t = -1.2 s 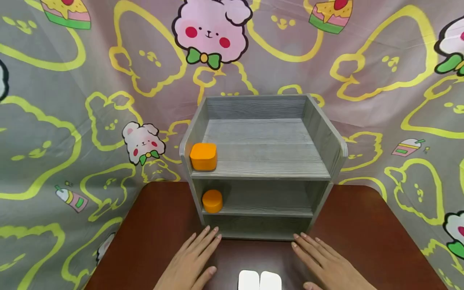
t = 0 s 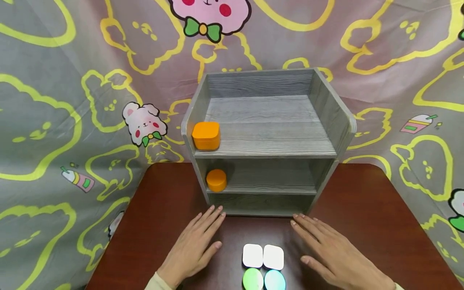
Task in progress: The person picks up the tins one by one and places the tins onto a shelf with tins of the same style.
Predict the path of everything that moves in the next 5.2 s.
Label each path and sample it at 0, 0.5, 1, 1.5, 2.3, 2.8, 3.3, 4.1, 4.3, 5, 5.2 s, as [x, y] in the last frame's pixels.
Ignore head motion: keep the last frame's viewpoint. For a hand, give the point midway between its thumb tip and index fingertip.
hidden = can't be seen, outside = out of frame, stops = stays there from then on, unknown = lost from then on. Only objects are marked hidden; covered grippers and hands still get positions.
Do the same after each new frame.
square gold metallic tin: [273, 257] [273, 257] [273, 257] [273, 257] [273, 257] [268, 254] stops
left hand: [224, 229] [222, 227] [219, 220] [211, 210] [203, 195] [204, 186] [203, 180] [200, 173] [199, 170] stops
right hand: [295, 243] [293, 246] [288, 251] [283, 260] [275, 275] [274, 276] [272, 280] [272, 283] stops

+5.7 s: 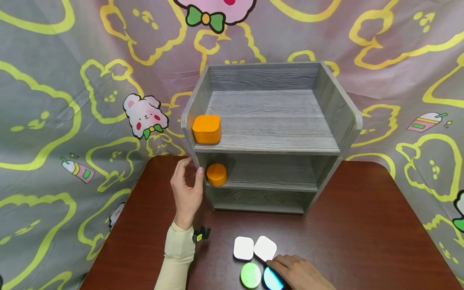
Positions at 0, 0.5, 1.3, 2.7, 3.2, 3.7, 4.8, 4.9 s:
round blue metallic tin: [274, 279] [275, 275] [275, 263] [271, 242] [267, 231] [264, 216] [262, 183] [262, 181]
right hand: [268, 281] [268, 280] [272, 267] [267, 245] [263, 232] [261, 217] [259, 184] [258, 182]

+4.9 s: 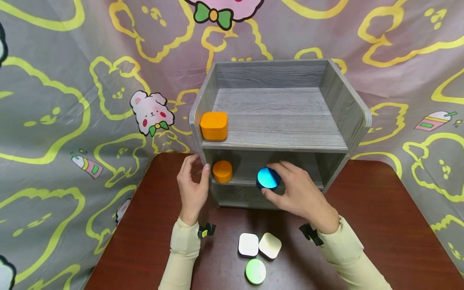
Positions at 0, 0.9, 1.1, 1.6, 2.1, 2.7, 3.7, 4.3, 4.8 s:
round blue metallic tin: [268, 179] [267, 169] [265, 168] stops
right hand: [265, 180] [266, 171] [264, 170] [262, 171] [261, 169] [261, 169] [260, 212] [256, 237] [250, 258]

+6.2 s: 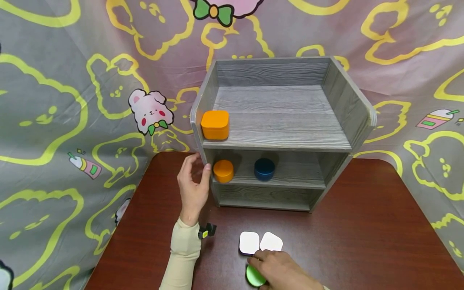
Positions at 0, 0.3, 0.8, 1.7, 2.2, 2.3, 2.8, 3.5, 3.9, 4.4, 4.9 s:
round green tin: [256, 275] [256, 275] [256, 274] [255, 268] [259, 256] [260, 255] [268, 240] [276, 221] [280, 211] [291, 193] [299, 182]
right hand: [256, 277] [257, 278] [257, 280] [252, 273] [256, 262] [257, 259] [263, 245] [272, 223] [278, 212] [290, 193] [297, 182]

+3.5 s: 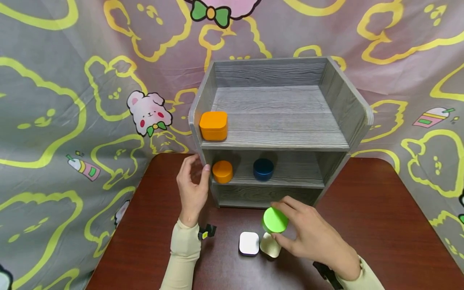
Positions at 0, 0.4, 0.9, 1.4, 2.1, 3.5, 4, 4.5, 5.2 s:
round green tin: [275, 221] [279, 210] [290, 193] [298, 181] [299, 175] [302, 171] stops
right hand: [271, 223] [277, 211] [288, 192] [296, 181] [297, 174] [302, 175] [305, 175] [303, 172] [286, 189]

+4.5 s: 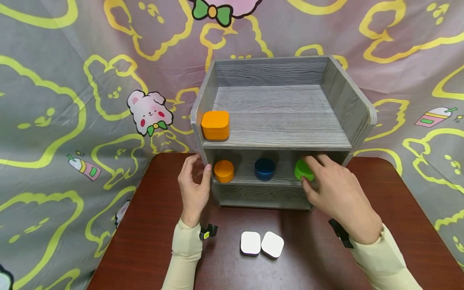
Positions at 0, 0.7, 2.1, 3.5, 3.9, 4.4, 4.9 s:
right hand: [305, 172] [288, 189] [275, 226] [271, 245] [271, 247] [272, 246] [275, 244]

